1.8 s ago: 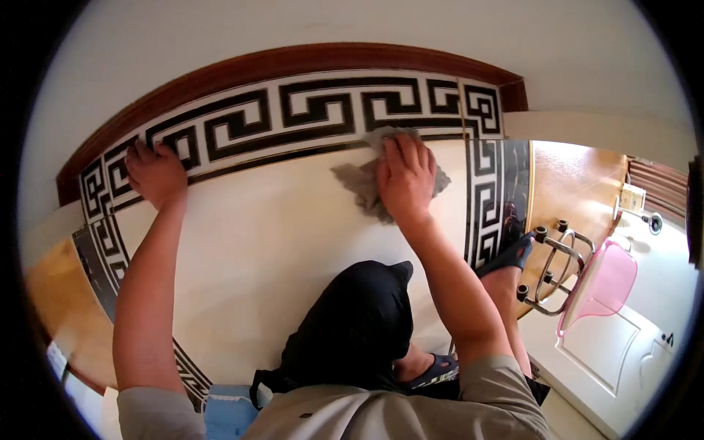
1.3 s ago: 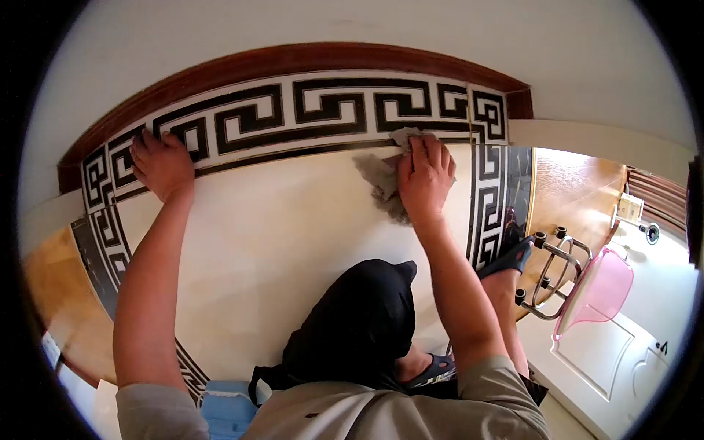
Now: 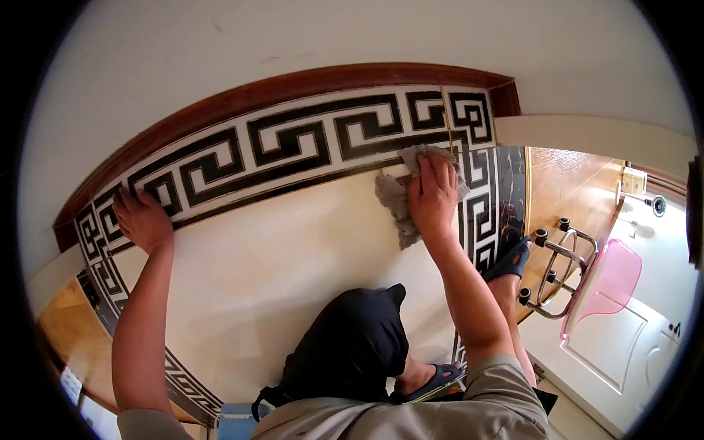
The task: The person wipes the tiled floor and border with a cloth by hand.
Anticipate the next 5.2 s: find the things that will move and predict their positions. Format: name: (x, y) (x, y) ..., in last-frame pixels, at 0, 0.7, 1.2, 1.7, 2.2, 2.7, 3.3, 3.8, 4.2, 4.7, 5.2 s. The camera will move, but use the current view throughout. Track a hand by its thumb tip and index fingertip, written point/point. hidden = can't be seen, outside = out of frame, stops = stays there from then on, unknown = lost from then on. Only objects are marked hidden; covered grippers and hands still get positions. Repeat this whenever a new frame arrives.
gray cleaning cloth: (418, 192) (372, 209) (429, 186) (436, 186) (429, 198) (442, 188) (432, 184) (323, 199) (336, 203) (373, 186) (380, 185)
right hand: (417, 177)/(423, 159) (360, 197)/(359, 178) (434, 172)/(437, 156) (447, 171)/(449, 158) (419, 192)/(419, 181) (449, 172)/(454, 158) (429, 170)/(430, 151) (262, 225)/(251, 213) (350, 195)/(335, 185) (328, 209)/(314, 188) (332, 199)/(319, 183)

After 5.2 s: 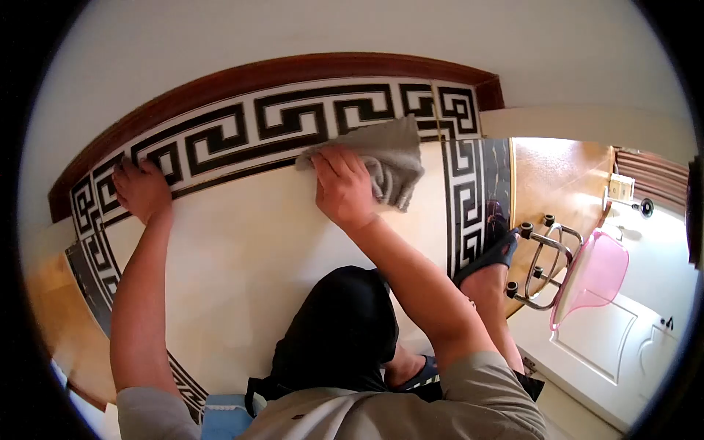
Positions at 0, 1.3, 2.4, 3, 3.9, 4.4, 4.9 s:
gray cleaning cloth: (374, 159) (427, 148) (415, 159) (285, 165) (331, 158) (331, 164) (412, 154)
right hand: (329, 172)/(318, 156) (419, 152)/(417, 138) (421, 158)/(414, 143) (225, 206)/(213, 192) (277, 196)/(258, 180) (326, 177)/(316, 163) (367, 168)/(360, 150)

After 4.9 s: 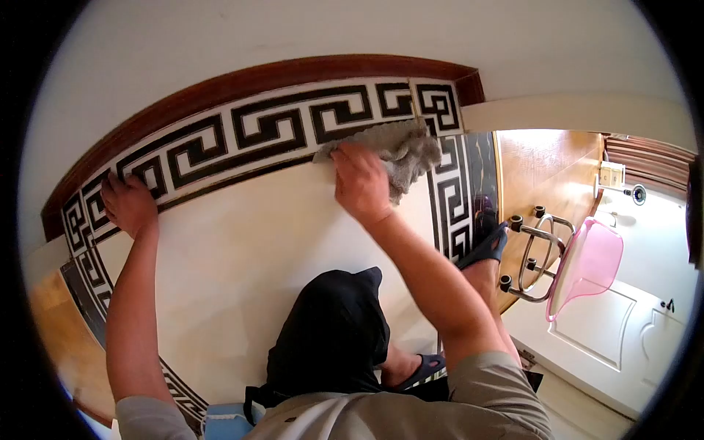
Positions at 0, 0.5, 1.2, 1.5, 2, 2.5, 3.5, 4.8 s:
gray cleaning cloth: (391, 154) (342, 159) (294, 177) (401, 158) (245, 181) (397, 157) (427, 146) (433, 134)
right hand: (346, 171)/(337, 153) (293, 178)/(286, 169) (300, 187)/(283, 173) (409, 154)/(399, 138) (191, 230)/(183, 216) (395, 161)/(385, 149) (400, 145)/(397, 128) (418, 141)/(416, 126)

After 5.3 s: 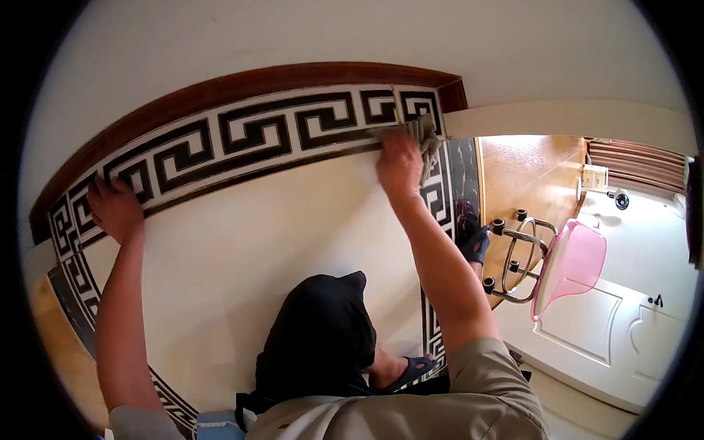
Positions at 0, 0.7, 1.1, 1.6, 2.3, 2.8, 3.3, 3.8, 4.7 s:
gray cleaning cloth: (412, 143) (392, 145) (376, 146) (361, 151) (364, 152) (379, 151) (387, 150) (382, 150) (416, 145)
right hand: (387, 150)/(380, 139) (363, 156)/(357, 142) (342, 161)/(335, 148) (307, 175)/(306, 154) (311, 165)/(315, 152) (334, 158)/(340, 149) (352, 155)/(354, 146) (348, 155)/(350, 143) (394, 144)/(396, 138)

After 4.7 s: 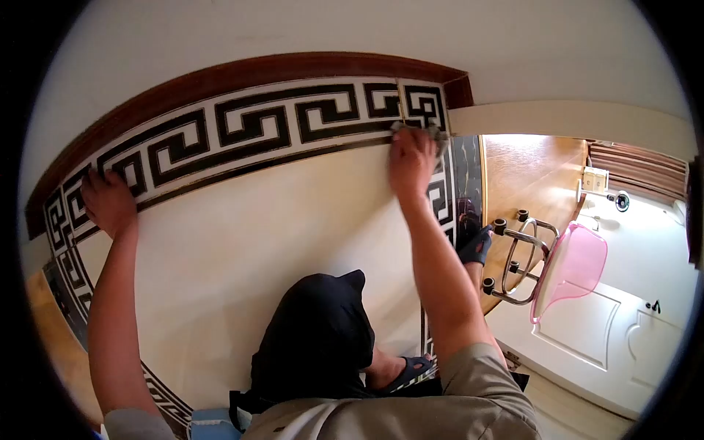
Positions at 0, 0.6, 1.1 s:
gray cleaning cloth: (420, 141) (407, 145) (430, 189)
right hand: (398, 139)/(400, 133) (372, 148)/(376, 135) (398, 197)/(411, 184)

